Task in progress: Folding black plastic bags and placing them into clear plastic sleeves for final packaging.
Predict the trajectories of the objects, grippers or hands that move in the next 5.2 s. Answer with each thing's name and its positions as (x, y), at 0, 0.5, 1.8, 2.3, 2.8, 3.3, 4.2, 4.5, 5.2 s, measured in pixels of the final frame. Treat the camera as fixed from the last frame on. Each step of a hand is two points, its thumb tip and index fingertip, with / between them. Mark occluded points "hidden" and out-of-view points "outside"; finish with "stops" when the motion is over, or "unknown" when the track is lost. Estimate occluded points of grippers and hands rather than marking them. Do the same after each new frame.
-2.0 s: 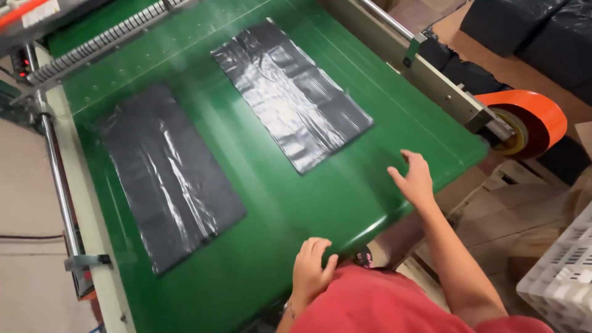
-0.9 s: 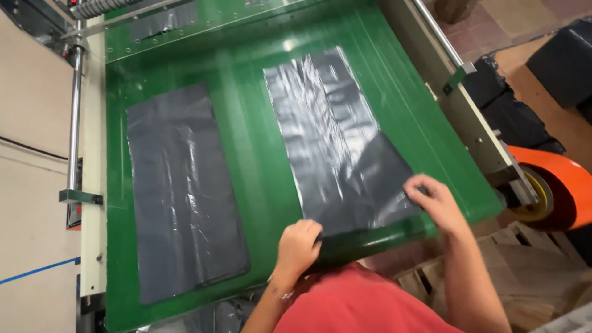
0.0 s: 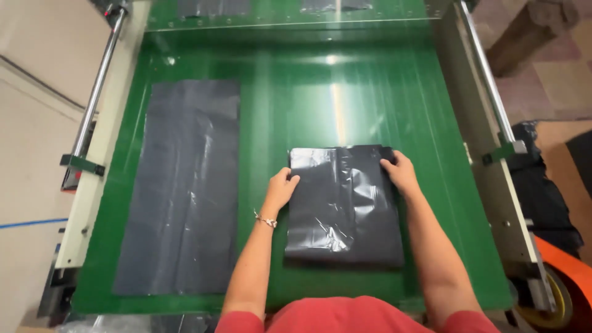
black plastic bag stack: (342, 205) (345, 209) (337, 245) (342, 248) (335, 246) (344, 260) (349, 244) (351, 252) (351, 252)
left hand: (297, 178)/(294, 177) (333, 197)/(329, 183) (295, 219)/(289, 203) (343, 239)/(341, 217) (306, 280)/(300, 236) (344, 303)/(338, 294) (339, 241)/(323, 235) (272, 284)/(258, 268) (205, 276)/(200, 274)
right hand: (380, 161)/(383, 157) (369, 169)/(380, 149) (377, 275)/(371, 279) (336, 254)/(345, 227) (361, 244)/(379, 218) (329, 313)/(316, 296) (345, 275)/(344, 257) (298, 291)/(295, 279) (234, 265)/(229, 249)

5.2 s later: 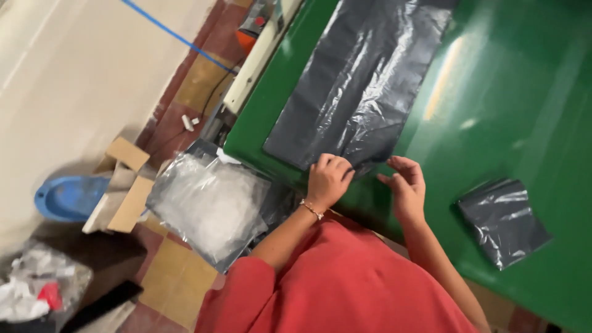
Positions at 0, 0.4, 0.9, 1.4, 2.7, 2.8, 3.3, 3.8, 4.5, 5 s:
black plastic bag stack: (365, 74) (364, 73) (377, 94) (381, 129) (384, 128) (383, 128) (371, 145) (379, 146) (384, 157) (394, 170)
left hand: (353, 173)/(349, 169) (354, 179)/(351, 172) (280, 176)/(295, 162) (352, 56)/(343, 66) (381, 114)/(388, 115) (360, 85)/(384, 105) (330, 113)/(332, 112) (384, 145)/(388, 120) (353, 192)/(345, 187) (379, 152)/(369, 151)
right hand: (393, 177)/(397, 161) (364, 170)/(370, 138) (401, 186)/(390, 180) (450, 107)/(455, 100) (438, 81)/(445, 69) (442, 77)/(448, 69) (424, 175)/(424, 172) (366, 138)/(384, 110) (351, 190)/(358, 167) (413, 183)/(409, 182)

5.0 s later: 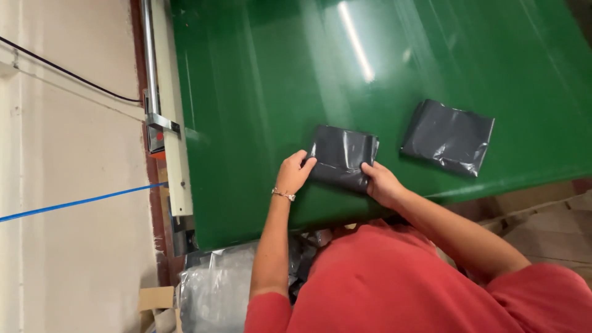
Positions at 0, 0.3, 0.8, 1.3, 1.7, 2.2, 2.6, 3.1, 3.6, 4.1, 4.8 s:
black plastic bag stack: (342, 159) (343, 160) (397, 162) (457, 137) (457, 138) (449, 133) (459, 152) (372, 169) (386, 152) (385, 155) (379, 167)
clear plastic sleeve: hidden hidden hidden hidden hidden hidden hidden hidden (228, 297) (229, 302) (236, 217)
left hand: (314, 159)/(307, 163) (320, 155)/(305, 156) (385, 169)/(372, 166) (430, 124)/(414, 124) (430, 123)/(414, 121) (437, 127)/(412, 110) (458, 138)/(444, 120) (259, 266)/(257, 262) (249, 290)/(239, 300) (221, 322)/(224, 319) (261, 198)/(260, 199)
right hand: (358, 161)/(355, 162) (366, 165)/(362, 163) (402, 174)/(404, 160) (475, 136)/(510, 106) (481, 138)/(513, 112) (430, 165)/(443, 128) (467, 138)/(460, 124) (375, 157)/(380, 155) (390, 141)/(395, 136) (390, 145)/(393, 138) (272, 238)/(260, 197)

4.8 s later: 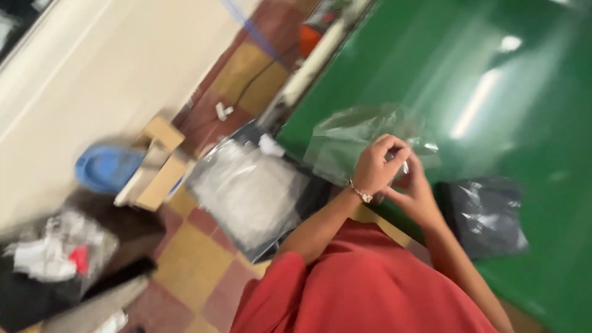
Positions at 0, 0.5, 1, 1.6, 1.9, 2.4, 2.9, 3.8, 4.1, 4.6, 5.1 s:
black plastic bag stack: (483, 217) (483, 217) (483, 217) (483, 220) (462, 217) (462, 219) (465, 236) (454, 203) (435, 215) (424, 215) (421, 217)
clear plastic sleeve: (365, 143) (395, 157) (400, 159) (393, 152) (393, 152) (393, 152) (395, 149) (407, 153) (415, 151) (425, 157) (429, 157)
clear plastic sleeve: hidden (383, 157) (331, 168) (267, 191) (266, 188) hidden hidden hidden hidden hidden hidden
left hand: (408, 149)/(406, 150) (358, 142)/(337, 124) (293, 163)/(286, 161) (236, 192)/(232, 188) (287, 169)/(284, 162) (502, 210)/(491, 185) (425, 188)/(421, 172) (436, 179)/(432, 178) (455, 191)/(444, 177) (455, 183)/(456, 184) (472, 178)/(475, 177)
right hand: (379, 187)/(403, 147) (422, 168)/(430, 157) (440, 161)/(437, 150) (514, 189)/(544, 172) (484, 223)/(519, 218) (490, 227)/(520, 214) (508, 242)/(505, 230) (498, 208)/(491, 206) (476, 217)/(469, 208) (463, 220)/(463, 209) (457, 219)/(461, 197)

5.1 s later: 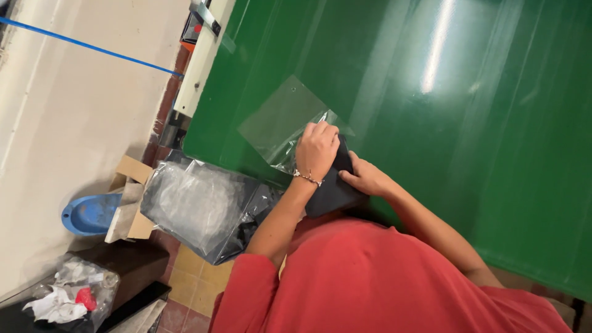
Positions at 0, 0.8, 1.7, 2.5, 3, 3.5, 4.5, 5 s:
black plastic bag stack: (333, 180) (336, 180) (330, 172) (330, 183) (254, 113) (317, 134) (322, 133) (312, 129)
clear plastic sleeve: (291, 128) (292, 128) (310, 131) (328, 165) (266, 118) (326, 140) (334, 140) (325, 135)
left hand: (334, 135)/(335, 134) (343, 135)/(341, 139) (298, 177)/(291, 177) (299, 191)/(294, 189) (241, 171)/(236, 172) (209, 164)/(205, 164) (195, 164)/(192, 169) (200, 169)/(194, 170)
right hand: (339, 175)/(349, 153) (337, 171)/(345, 151) (360, 150)/(360, 156) (378, 184)/(379, 189) (358, 123)/(360, 125) (380, 138)/(378, 141) (390, 130)/(386, 134) (381, 131)/(381, 137)

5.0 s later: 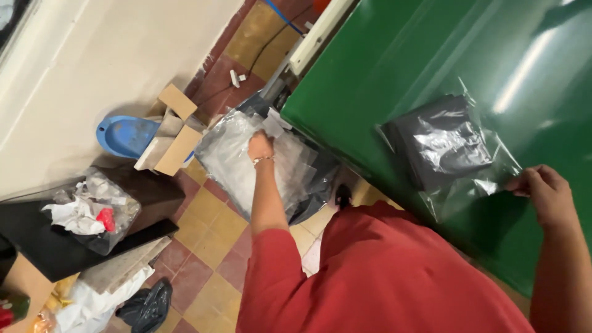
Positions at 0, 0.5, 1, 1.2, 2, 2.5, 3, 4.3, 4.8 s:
black plastic bag stack: (438, 142) (457, 147) (436, 140) (436, 139) (442, 140) (432, 149) (441, 149) (525, 238) outside
clear plastic sleeve: (449, 153) (461, 151) (446, 152) (446, 150) (453, 147) (445, 155) (447, 155) (530, 233) outside
small white paper label: hidden (457, 196) (490, 220) (483, 218) (454, 145) (425, 167) (428, 165) hidden hidden
left hand: (272, 137)/(265, 137) (452, 215)/(453, 210) (446, 205)/(449, 188) (451, 194)/(450, 189) (478, 197)/(470, 195) (487, 149)/(500, 138) (493, 160)/(488, 146) outside outside
right hand: (527, 172)/(522, 178) (455, 206)/(446, 204) (491, 226)/(492, 219) (487, 224)/(488, 215) (461, 155)/(469, 137) (435, 168)/(449, 163) (440, 169)/(448, 159) (464, 293)/(500, 280) outside

